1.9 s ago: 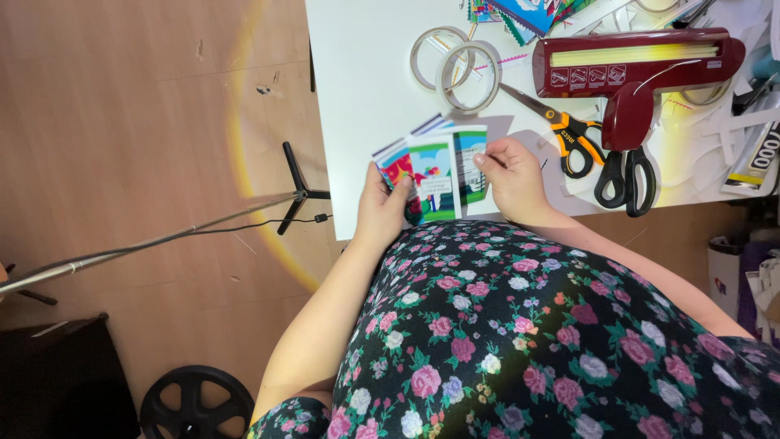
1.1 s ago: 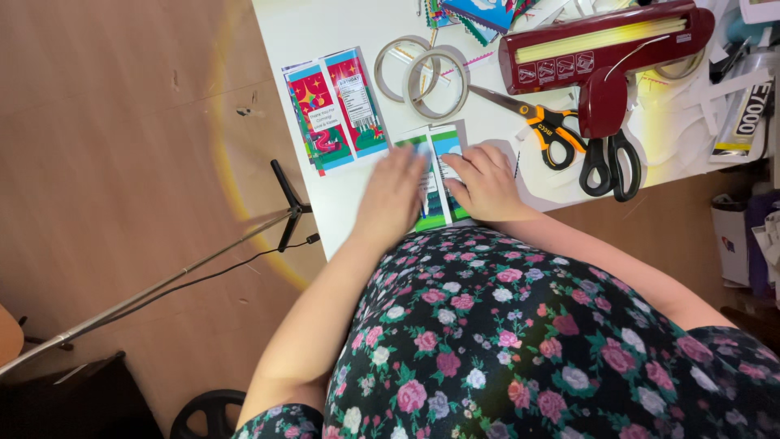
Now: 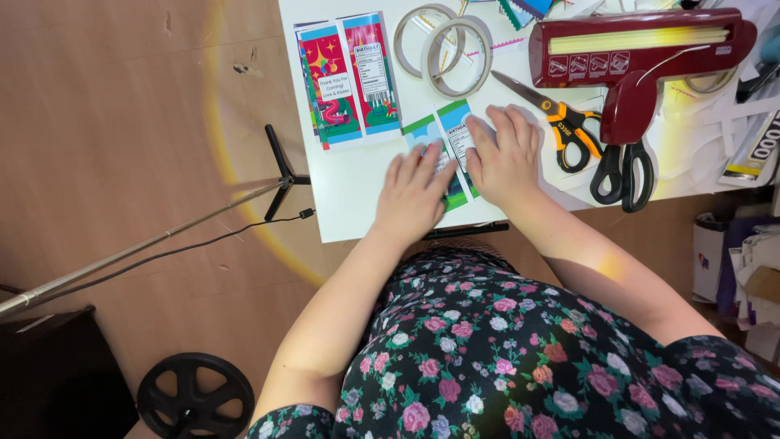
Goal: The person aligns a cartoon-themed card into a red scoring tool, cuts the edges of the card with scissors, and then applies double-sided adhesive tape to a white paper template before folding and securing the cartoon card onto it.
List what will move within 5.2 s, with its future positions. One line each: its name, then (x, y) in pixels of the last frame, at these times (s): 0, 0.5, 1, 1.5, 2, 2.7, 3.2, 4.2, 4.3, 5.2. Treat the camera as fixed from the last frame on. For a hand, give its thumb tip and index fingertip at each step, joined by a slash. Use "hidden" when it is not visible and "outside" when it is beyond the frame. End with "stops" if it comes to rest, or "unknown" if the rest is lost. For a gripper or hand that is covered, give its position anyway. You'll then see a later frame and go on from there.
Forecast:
green cartoon wrapper with white back: (447, 159) (430, 162) (428, 162) (443, 146) stops
roll of white double-sided tape: (457, 57) (457, 57) (452, 54) (563, 165) (494, 174) (488, 175) (493, 175) (519, 170) (520, 173) (507, 179)
left hand: (441, 193)/(453, 160) (440, 206)/(433, 195) (422, 203)/(436, 183) (452, 178)/(491, 163) (445, 187)/(466, 172) (452, 195)/(443, 183) (448, 189)/(441, 171) (440, 226)/(452, 200) (437, 231)/(450, 205) (453, 208)/(456, 200)
right hand: (468, 149)/(469, 115) (472, 144)/(465, 125) (442, 98)/(444, 86) (559, 199)/(561, 186) (489, 206)/(491, 194) (461, 208)/(462, 192) (460, 205)/(460, 190) (481, 195)/(492, 182) (483, 196)/(493, 184) (476, 200)/(480, 193)

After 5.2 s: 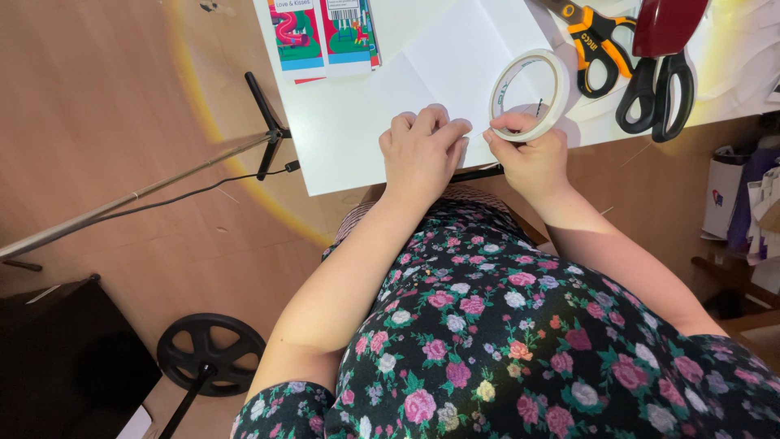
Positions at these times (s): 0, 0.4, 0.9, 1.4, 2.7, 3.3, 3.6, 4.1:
green cartoon wrapper with white back: (461, 63) (461, 63) (473, 60) (462, 69) (444, 78) (442, 97) (437, 102) (452, 95)
roll of white double-sided tape: (529, 96) (530, 96) (596, 62) (592, 74) (545, 79) (496, 79) stops
orange and black scissors: (581, 23) (581, 23) (581, 23) (581, 23) (581, 23) (581, 23) (551, 48) (581, 87)
left hand: (460, 142)/(464, 132) (463, 139)/(463, 131) (463, 140)/(464, 131) (454, 148)/(455, 137) (471, 168)/(484, 131) (400, 203)/(418, 178) (420, 191)/(433, 182) (460, 175)/(458, 156)
right hand: (487, 131)/(493, 121) (487, 133)/(489, 122) (536, 111)/(542, 90) (524, 103)/(535, 90) (509, 97)/(514, 92) (551, 98)/(554, 71) (573, 97)/(567, 56) (575, 128)/(590, 86)

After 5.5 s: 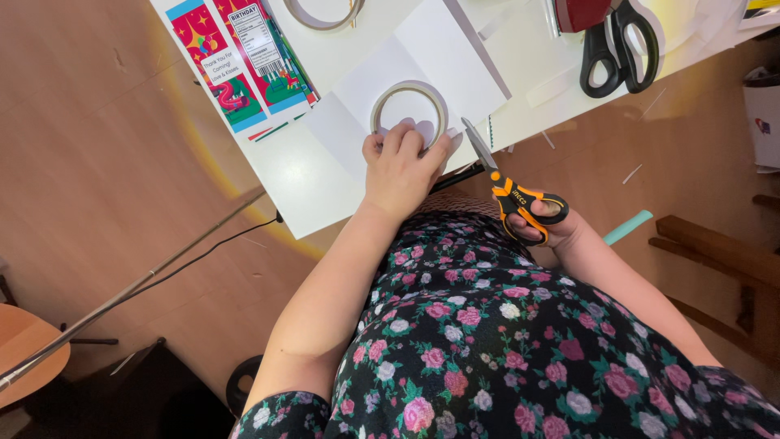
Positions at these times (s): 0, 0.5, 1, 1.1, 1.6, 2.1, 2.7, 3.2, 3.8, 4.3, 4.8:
green cartoon wrapper with white back: (402, 96) (402, 96) (402, 120) (398, 125) (397, 127) (397, 127) (397, 127) (407, 124) (423, 157) (427, 157) (432, 158)
roll of white double-sided tape: (408, 116) (413, 124) (403, 133) (411, 140) (442, 172) (425, 114) (411, 111) (453, 86) (455, 86) (430, 96) (430, 92)
orange and black scissors: (503, 189) (553, 166) (527, 99) (534, 98) stops
left hand: (440, 151)/(450, 140) (443, 153)/(466, 140) (431, 172)/(463, 133) (434, 193)/(458, 135) (433, 188)/(414, 171) (377, 177)/(372, 181) (379, 176)/(366, 180) (368, 159)/(359, 122) (373, 181)/(332, 144) (384, 183)/(392, 156) (387, 177)/(385, 139)
right hand: (536, 201)/(511, 204) (550, 201)/(559, 163) (531, 140)/(536, 99) (532, 136)/(532, 123) (448, 237)/(430, 143) (413, 171)/(423, 135) (421, 152)/(423, 132) (436, 127)/(448, 110) (435, 116)/(449, 101) (412, 129)/(424, 117) (410, 125)/(419, 115)

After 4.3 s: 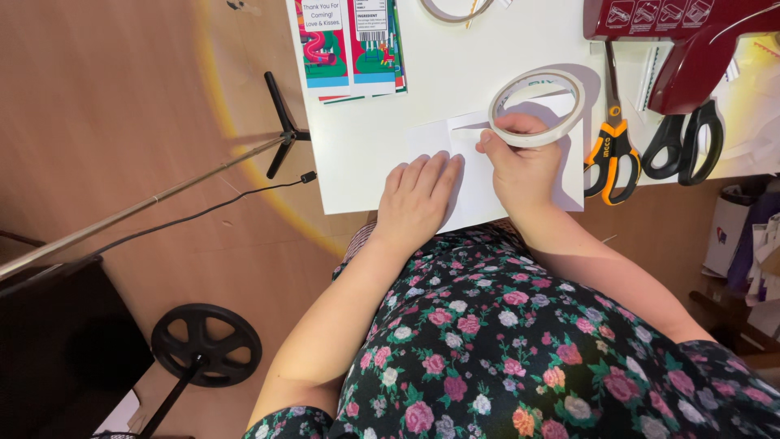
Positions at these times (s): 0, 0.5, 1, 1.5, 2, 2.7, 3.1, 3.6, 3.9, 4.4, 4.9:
roll of white double-sided tape: (536, 107) (537, 103) (538, 103) (535, 102) (591, 89) (590, 83) (601, 85) (533, 73) stops
orange and black scissors: (614, 129) (614, 129) (614, 129) (614, 129) (614, 129) (614, 129) (614, 129) (614, 129) (640, 117) (607, 205) (550, 183)
left hand: (443, 183)/(460, 157) (445, 177)/(458, 138) (447, 176)/(461, 133) (449, 173)/(457, 126) (448, 173)/(454, 127) (499, 163)/(501, 113) (488, 169)/(487, 125) (462, 176)/(466, 135) (484, 166)/(494, 134) (510, 133)/(535, 111) (520, 129)/(543, 115)
right hand: (484, 133)/(500, 123) (482, 128)/(496, 120) (483, 128)/(496, 120) (485, 127)/(494, 118) (525, 110)/(539, 100) (521, 108)/(536, 96) (526, 109)/(543, 92) (526, 143)/(542, 101) (629, 163)/(650, 127) (603, 244)/(609, 197) (578, 207)/(543, 194)

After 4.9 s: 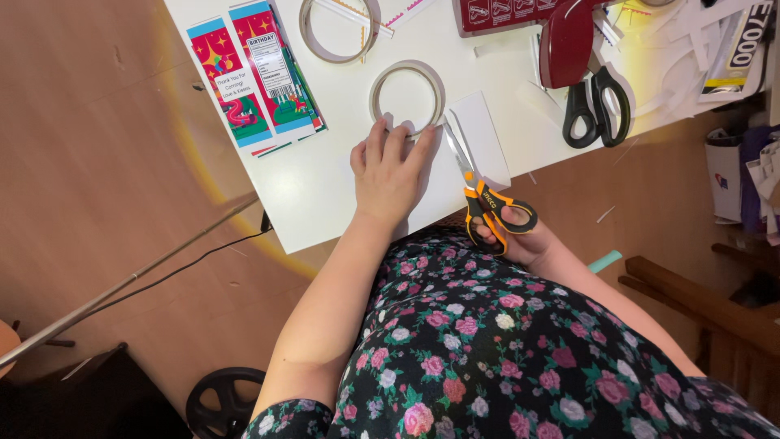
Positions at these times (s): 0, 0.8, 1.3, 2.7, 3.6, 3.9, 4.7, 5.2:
green cartoon wrapper with white back: (418, 176) (418, 176) (418, 176) (394, 133) (383, 141) (377, 149) (369, 157) (366, 170)
roll of white double-sided tape: (407, 100) (394, 94) (395, 105) (541, 104) (561, 149) (526, 162) (484, 168) (463, 188)
orange and black scissors: (475, 190) (520, 169) (518, 144) (475, 151) stops
left hand: (418, 146)/(434, 131) (414, 146)/(438, 118) (414, 134)/(431, 108) (445, 187)/(446, 179) (427, 173)/(415, 137) (377, 205)/(356, 176) (417, 228)/(415, 201) (301, 181)/(287, 155)
right hand: (503, 207)/(474, 201) (521, 201)/(529, 168) (511, 181)/(518, 152) (501, 130)/(496, 123) (521, 166)/(518, 150) (497, 186)/(489, 172) (448, 191)/(449, 175) (438, 207)/(443, 197)

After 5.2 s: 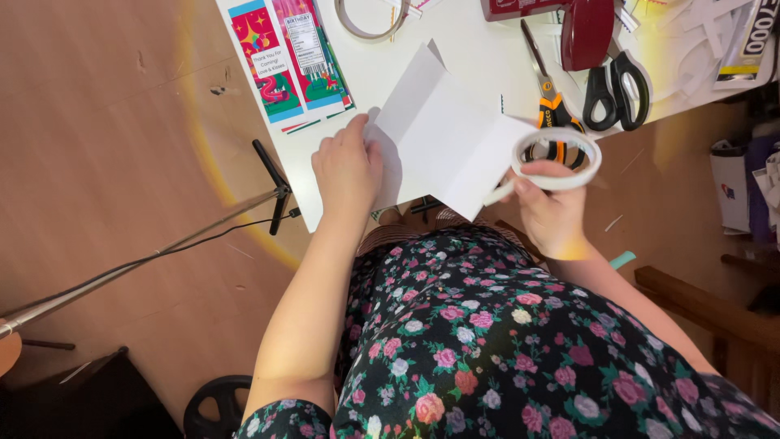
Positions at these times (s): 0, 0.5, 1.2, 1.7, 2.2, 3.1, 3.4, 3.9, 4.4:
green cartoon wrapper with white back: (441, 138) (425, 132) (443, 161) (435, 167) stops
roll of white double-sided tape: (556, 159) (507, 118) (487, 115) (462, 125) (452, 131) (506, 62) (525, 25) (499, 19) (478, 28)
left hand: (374, 147)/(362, 119) (382, 157)/(373, 129) (415, 208)/(412, 183) (407, 211)/(405, 181) (404, 215)/(399, 182) (392, 215)/(392, 176) (387, 215)/(388, 174) (376, 218)/(379, 178) (372, 222)/(374, 181)
right hand: (517, 181)/(523, 170) (466, 149)/(469, 134) (434, 153)/(437, 141) (415, 156)/(409, 149) (407, 161)/(403, 156) (462, 112)/(466, 95) (479, 82)/(487, 66) (463, 68)/(468, 59) (454, 68)/(453, 58)

